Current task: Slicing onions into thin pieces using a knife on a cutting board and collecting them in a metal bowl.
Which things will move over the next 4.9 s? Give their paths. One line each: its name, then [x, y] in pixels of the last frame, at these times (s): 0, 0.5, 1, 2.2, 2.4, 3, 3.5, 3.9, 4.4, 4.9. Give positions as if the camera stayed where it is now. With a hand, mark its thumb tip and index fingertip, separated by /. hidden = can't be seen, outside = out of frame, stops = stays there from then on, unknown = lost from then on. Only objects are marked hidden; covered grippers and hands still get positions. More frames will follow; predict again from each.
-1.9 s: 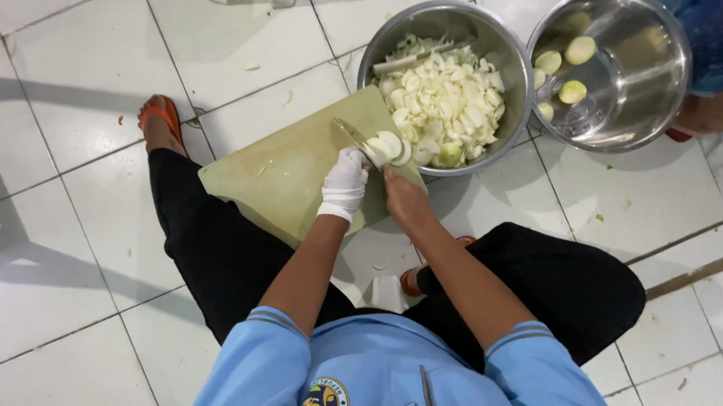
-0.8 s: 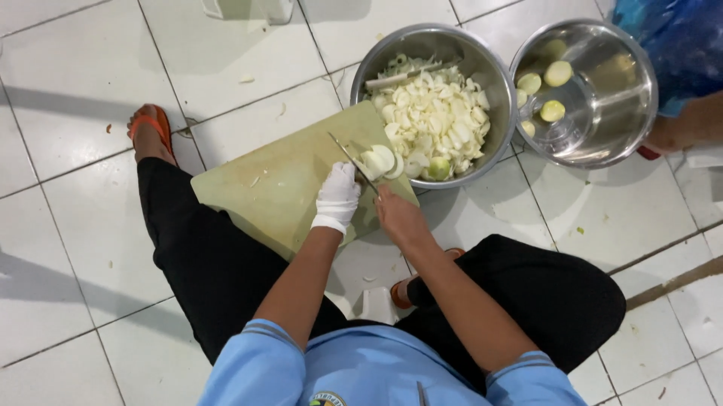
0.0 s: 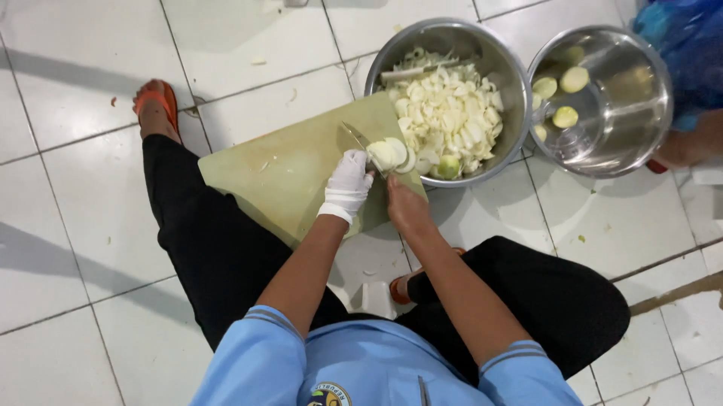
kitchen knife with white handle: [365, 150] [389, 158] [374, 152] [377, 151] [377, 148] [369, 169] [423, 149] [504, 129] [552, 109] [561, 100]
peeled onion piece: [367, 164] [368, 164] [364, 157] [364, 151] [363, 149] [374, 158] hidden hidden hidden hidden
peeled yellow-green onion: [448, 167] [448, 167] [448, 167] [448, 167] [448, 167] [448, 167] [448, 167] [448, 167] [448, 158] [447, 148]
left hand: [371, 175]/[365, 167] [367, 169]/[369, 171] [368, 165]/[366, 162] [372, 163]/[371, 160] [371, 160]/[370, 158] [346, 167]/[348, 154] [366, 237]/[359, 194] [391, 211]/[385, 175] [456, 177]/[450, 176] [454, 175]/[457, 166]
right hand: [392, 184]/[392, 184] [401, 188]/[403, 183] [398, 170]/[389, 186] [392, 185]/[393, 191] [398, 171]/[389, 187] [389, 200]/[390, 188] [427, 176]/[437, 164] [524, 163]/[530, 139] [574, 159]/[583, 136] [586, 148]/[587, 127]

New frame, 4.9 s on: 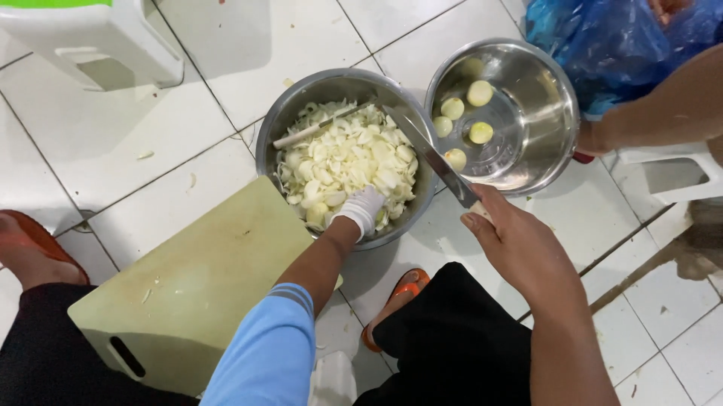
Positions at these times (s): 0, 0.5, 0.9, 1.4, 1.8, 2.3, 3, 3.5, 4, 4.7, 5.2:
kitchen knife with white handle: [438, 165] [395, 142] [329, 189] [324, 189] [309, 211] [361, 166] [383, 143] [238, 244] [232, 247] [261, 253] [263, 266]
pale green cutting board: [203, 295] [203, 295] [203, 295] [185, 298] [161, 320] [150, 324] stops
peeled yellow-green onion: [343, 215] [328, 212] [199, 307] [217, 298] [226, 279] [214, 291] [228, 267] [226, 245] [228, 244] [225, 260] [225, 260]
left hand: [377, 216]/[379, 205] [353, 230]/[333, 192] [214, 304]/[187, 289] [240, 301]/[205, 279] [248, 284]/[215, 260] [238, 295]/[206, 270] [255, 273]/[223, 248] [241, 248]/[222, 235] [243, 247]/[226, 238] [245, 208]/[236, 186] [254, 240]/[218, 211]
right hand: [473, 221]/[474, 188] [413, 196]/[422, 165] [331, 219]/[340, 203] [328, 216]/[333, 202] [318, 239]/[319, 230] [352, 200]/[382, 184] [375, 176]/[396, 152] [272, 281]/[274, 257] [272, 282]/[279, 261] [279, 278]/[286, 259] [271, 286]/[285, 282]

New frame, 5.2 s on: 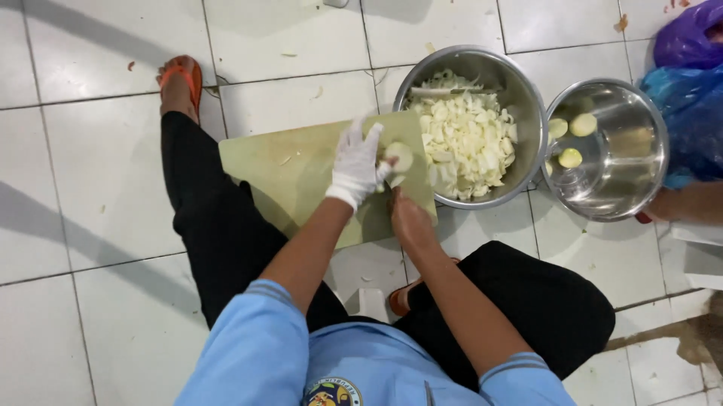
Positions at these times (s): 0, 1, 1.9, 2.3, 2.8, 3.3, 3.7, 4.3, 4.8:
kitchen knife with white handle: [391, 184] [493, 152] [508, 150] [470, 146] [407, 173] [396, 174] [402, 171] [392, 167] [388, 163]
peeled yellow-green onion: [398, 157] [398, 157] [398, 157] [392, 162] [381, 167] [384, 173] [389, 179] [386, 175] [386, 173]
left hand: [397, 160]/[379, 127] [374, 184]/[367, 175] [352, 180]/[341, 135] [395, 171]/[390, 162] [384, 180]/[383, 160] [380, 188]/[382, 171] [382, 186]/[381, 174] stops
right hand: [394, 200]/[397, 205] [491, 193]/[494, 182] [505, 192]/[505, 187] [473, 190]/[479, 180] [410, 208]/[416, 195] [408, 213]/[410, 200] [410, 203]/[412, 193] [404, 205]/[404, 199] [404, 203]/[403, 193]

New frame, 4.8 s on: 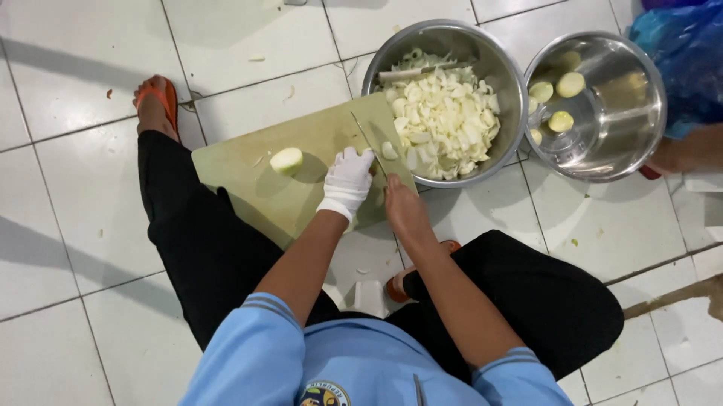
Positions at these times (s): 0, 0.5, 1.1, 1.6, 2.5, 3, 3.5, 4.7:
kitchen knife with white handle: [372, 151] [370, 151] [370, 149] [368, 153] [372, 155] [370, 162] [396, 152] [372, 160]
right hand: [392, 188]/[391, 179] [393, 175]/[389, 179] [391, 179]/[390, 177] [389, 183]/[390, 180] [392, 183]/[388, 193] [386, 197]/[390, 190] [404, 183]/[408, 179] [386, 193]/[391, 192]

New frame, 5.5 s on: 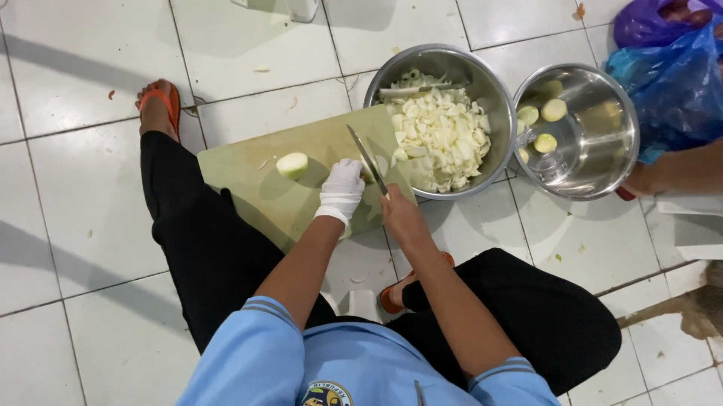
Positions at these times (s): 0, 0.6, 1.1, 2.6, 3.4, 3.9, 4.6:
kitchen knife with white handle: [371, 165] [377, 168] [390, 159] [381, 168] [380, 167] [368, 164] [366, 163]
right hand: [387, 197]/[388, 196] [392, 200]/[393, 193] [401, 194]/[402, 192] [391, 206]/[395, 196] [391, 202]/[391, 189] [385, 202]/[386, 189] [385, 198]/[384, 187]

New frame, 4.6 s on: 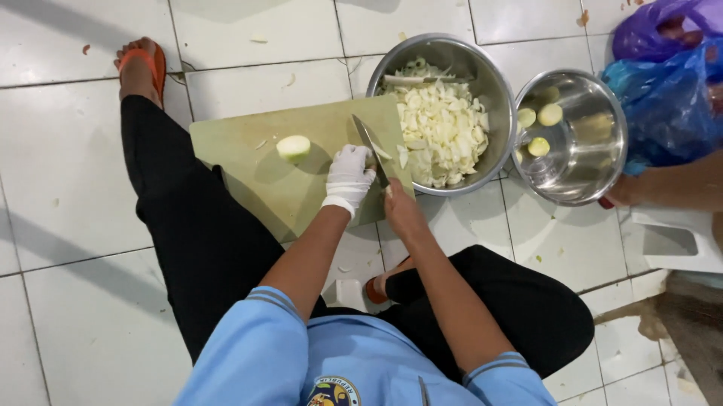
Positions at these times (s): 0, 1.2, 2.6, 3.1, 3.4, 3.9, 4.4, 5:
kitchen knife with white handle: [373, 155] [378, 156] [379, 154] [374, 159] [374, 154] [375, 151] [371, 177] [401, 171]
peeled yellow-green onion: [368, 160] [362, 162] [365, 159] [360, 162] [362, 160] [385, 163] [387, 169] hidden
left hand: [373, 169]/[368, 160] [368, 168]/[364, 167] [370, 169]/[367, 165] [367, 170]/[365, 167] [367, 168]/[363, 166] [374, 185]/[389, 180] [330, 163]/[332, 129] [308, 149]/[294, 135]
right hand: [389, 191]/[388, 180] [394, 198]/[391, 186] [400, 185]/[385, 187] [385, 196]/[385, 189] [383, 193]/[383, 189] [395, 200]/[396, 186] [392, 211]/[390, 200] [410, 189]/[396, 190]

